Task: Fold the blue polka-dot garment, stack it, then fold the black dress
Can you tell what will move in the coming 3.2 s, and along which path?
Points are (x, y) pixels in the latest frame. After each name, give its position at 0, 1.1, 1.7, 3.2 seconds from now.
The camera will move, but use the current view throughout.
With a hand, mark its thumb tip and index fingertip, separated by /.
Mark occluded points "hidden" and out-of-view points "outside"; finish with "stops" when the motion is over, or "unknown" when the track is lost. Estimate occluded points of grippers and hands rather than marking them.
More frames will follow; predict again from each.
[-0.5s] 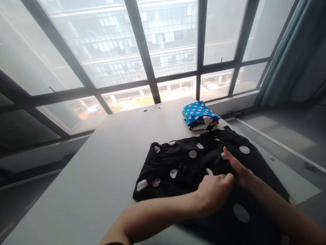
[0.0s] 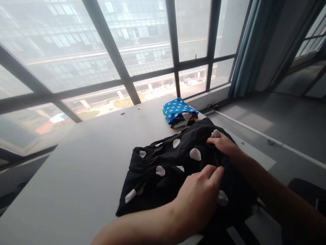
black dress with white polka dots: (181, 170) (162, 183) (138, 189) (136, 187)
left hand: (214, 189)/(226, 169) (132, 172)/(135, 160) (90, 190)/(90, 178) unknown
right hand: (205, 140)/(207, 139) (177, 164)/(177, 152) (154, 158)/(152, 148) (151, 164)/(151, 154)

